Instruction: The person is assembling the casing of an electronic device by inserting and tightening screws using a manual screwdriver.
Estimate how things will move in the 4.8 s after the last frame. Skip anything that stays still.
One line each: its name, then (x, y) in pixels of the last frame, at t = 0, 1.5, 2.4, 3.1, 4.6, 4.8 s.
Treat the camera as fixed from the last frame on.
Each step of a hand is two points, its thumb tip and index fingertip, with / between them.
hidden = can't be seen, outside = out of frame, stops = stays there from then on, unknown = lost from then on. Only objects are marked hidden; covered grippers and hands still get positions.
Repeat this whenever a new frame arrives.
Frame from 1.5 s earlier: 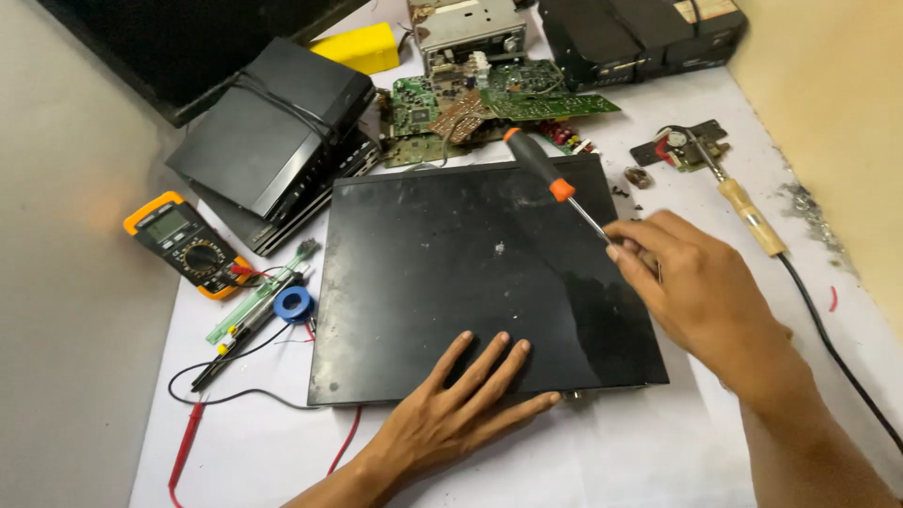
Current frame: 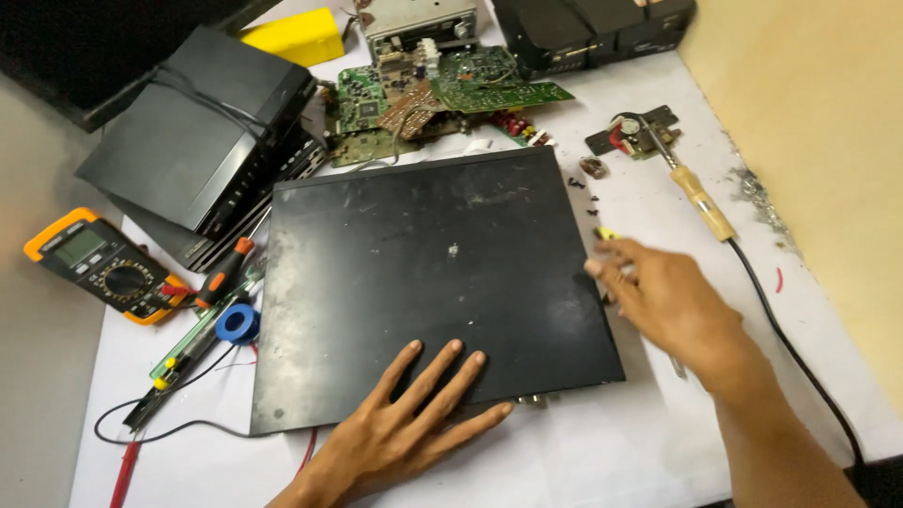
black DVD player case: (430, 289) (416, 300) (412, 294) stops
small black screw: (593, 212) hidden (551, 226) hidden hidden hidden
left hand: (461, 422)/(509, 405) (498, 403)/(507, 323) (559, 260)/(547, 188) stops
right hand: (591, 265)/(591, 250) (614, 201)/(586, 196) (565, 228)/(561, 219) stops

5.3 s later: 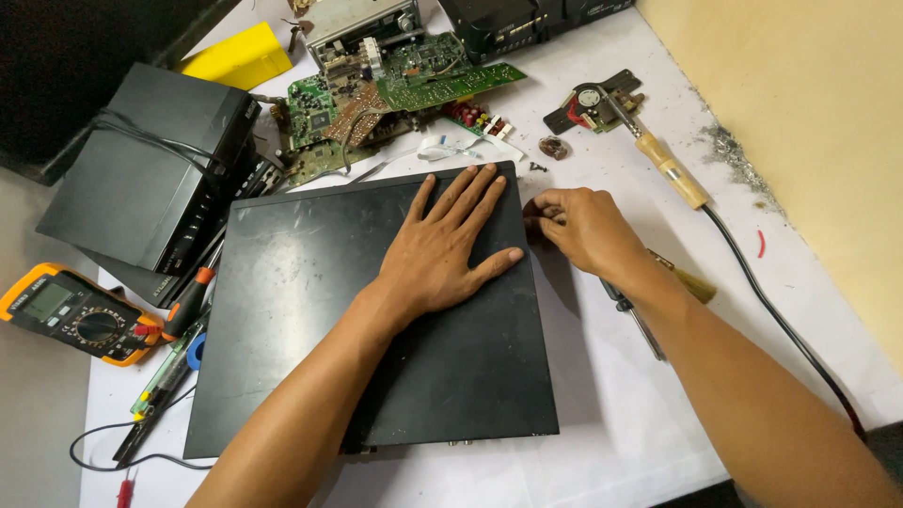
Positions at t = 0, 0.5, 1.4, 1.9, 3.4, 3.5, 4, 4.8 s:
black-handled screwdriver: (624, 303) (624, 303) (624, 303) (624, 303) (624, 303) (624, 303) (581, 205) (576, 205)
left hand: (520, 253)/(502, 181) (521, 253)/(503, 180) (557, 433)/(549, 408) (558, 429)/(545, 418) (570, 449)/(549, 415) (584, 457)/(572, 408) (479, 189)/(481, 158) (484, 192)/(483, 161)
right hand: (538, 219)/(528, 206) (538, 220)/(527, 208) (539, 221)/(524, 213) (535, 225)/(524, 215) (590, 258)/(606, 242) (594, 289)/(635, 275) (593, 222)/(596, 196) (588, 211)/(583, 193)

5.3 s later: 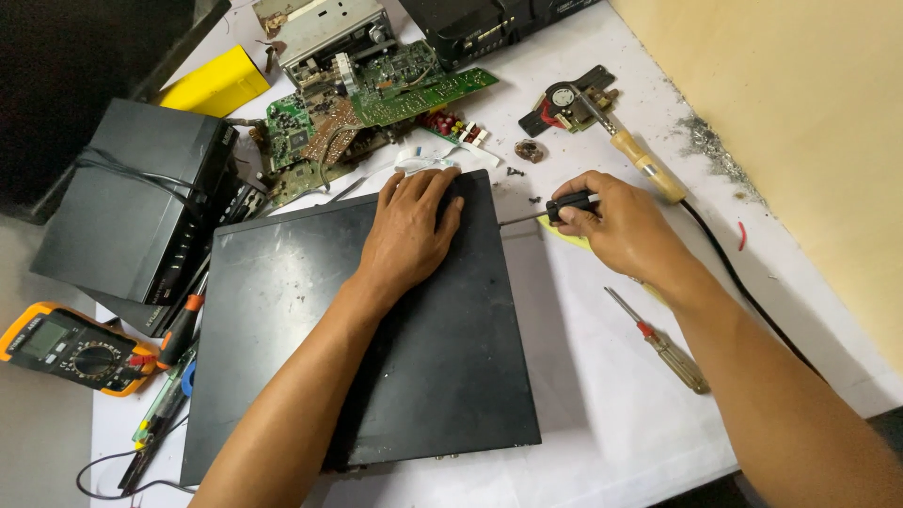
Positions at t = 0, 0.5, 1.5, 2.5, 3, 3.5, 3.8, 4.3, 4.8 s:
right hand: (564, 213)/(558, 200) (586, 206)/(581, 195) (570, 216)/(564, 205) stops

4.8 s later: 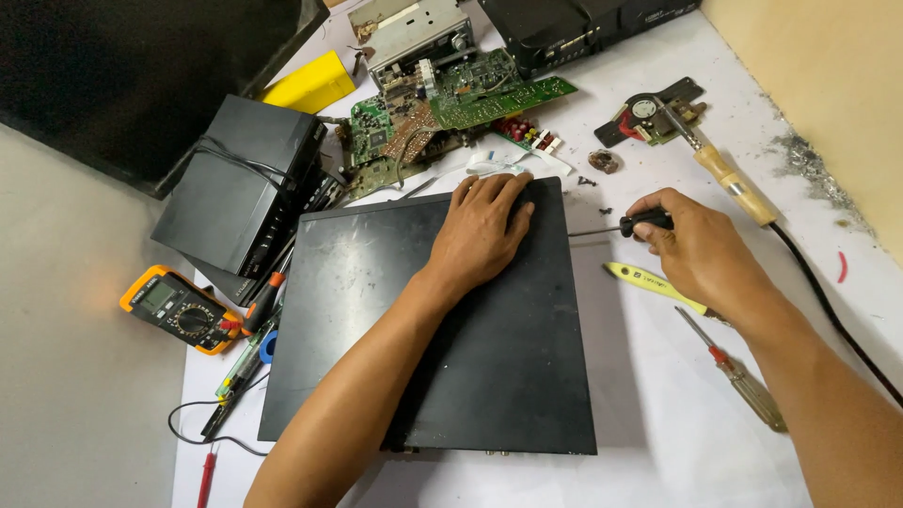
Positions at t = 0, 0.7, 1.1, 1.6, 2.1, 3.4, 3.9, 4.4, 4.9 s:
left hand: (529, 208)/(529, 178) (529, 208)/(529, 177) (529, 208)/(529, 177) (529, 207)/(531, 176) (530, 207)/(530, 176) (531, 207)/(530, 176) (528, 206)/(530, 176) (531, 207)/(532, 178) (569, 191)/(541, 198)
right hand: (643, 229)/(634, 221) (640, 218)/(636, 219) (624, 239)/(632, 227) (623, 221)/(625, 222) (621, 213)/(629, 228) (603, 230)/(612, 220) (606, 237)/(612, 222) (605, 229)/(616, 254) (614, 221)/(607, 220)

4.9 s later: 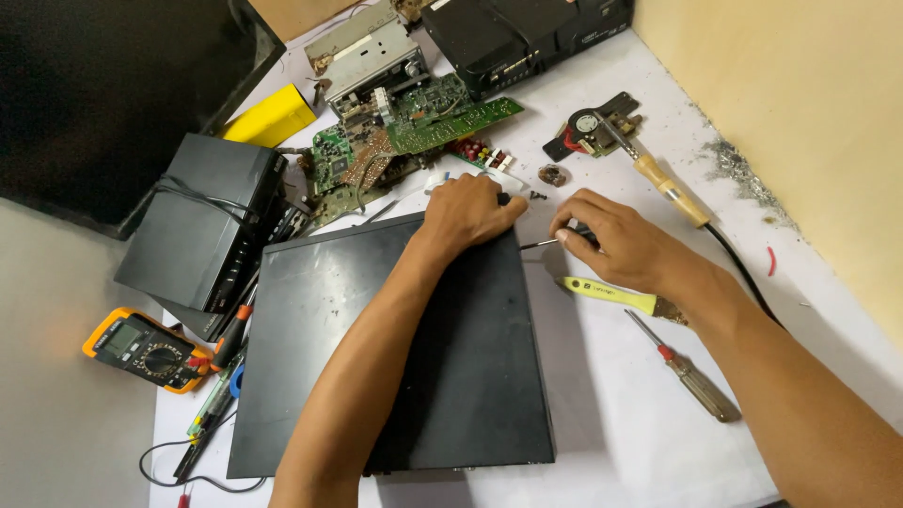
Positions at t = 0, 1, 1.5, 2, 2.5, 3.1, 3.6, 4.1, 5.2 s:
black DVD player case: (391, 339) (390, 354) stops
black-handled screwdriver: (567, 237) (576, 244) (575, 240) (574, 246) (572, 238) (578, 262) (563, 271) (555, 265) (554, 270)
small black screw: (521, 248) (514, 248) (517, 249) (514, 252) (513, 252) (520, 263) (524, 270) stops
left hand: (519, 205)/(496, 212) (510, 193)/(489, 200) (514, 172)/(488, 207) (510, 172)/(488, 207) (508, 175)/(489, 206) (520, 185)/(495, 220) (524, 189)/(498, 225) stops
right hand: (560, 231)/(555, 231) (559, 252)/(562, 242) (565, 242)/(564, 230) (564, 238)/(567, 243) (559, 238)/(562, 230) (567, 262)/(558, 260) (559, 273)/(572, 267) (554, 266)/(561, 262) (551, 268)/(560, 269)

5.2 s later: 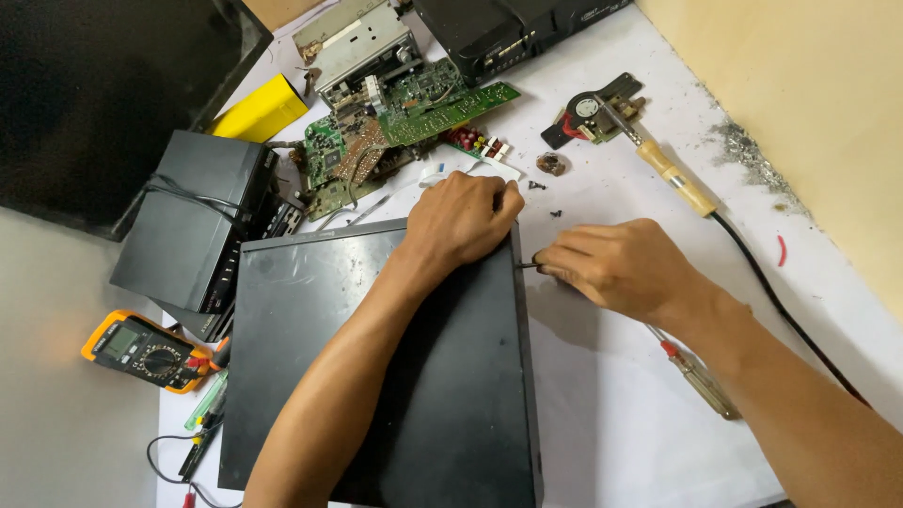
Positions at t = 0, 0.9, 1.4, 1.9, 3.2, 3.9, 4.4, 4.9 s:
black-handled screwdriver: (547, 265) (554, 264) (549, 258) (551, 263) (537, 264) (568, 252) (565, 251) (614, 207)
right hand: (544, 264)/(554, 265) (544, 266)/(552, 275) (537, 259)/(544, 265) (537, 267)/(551, 277) (537, 263)/(542, 263) (541, 274)/(546, 280) (540, 265)/(537, 270) (588, 210)/(595, 226)

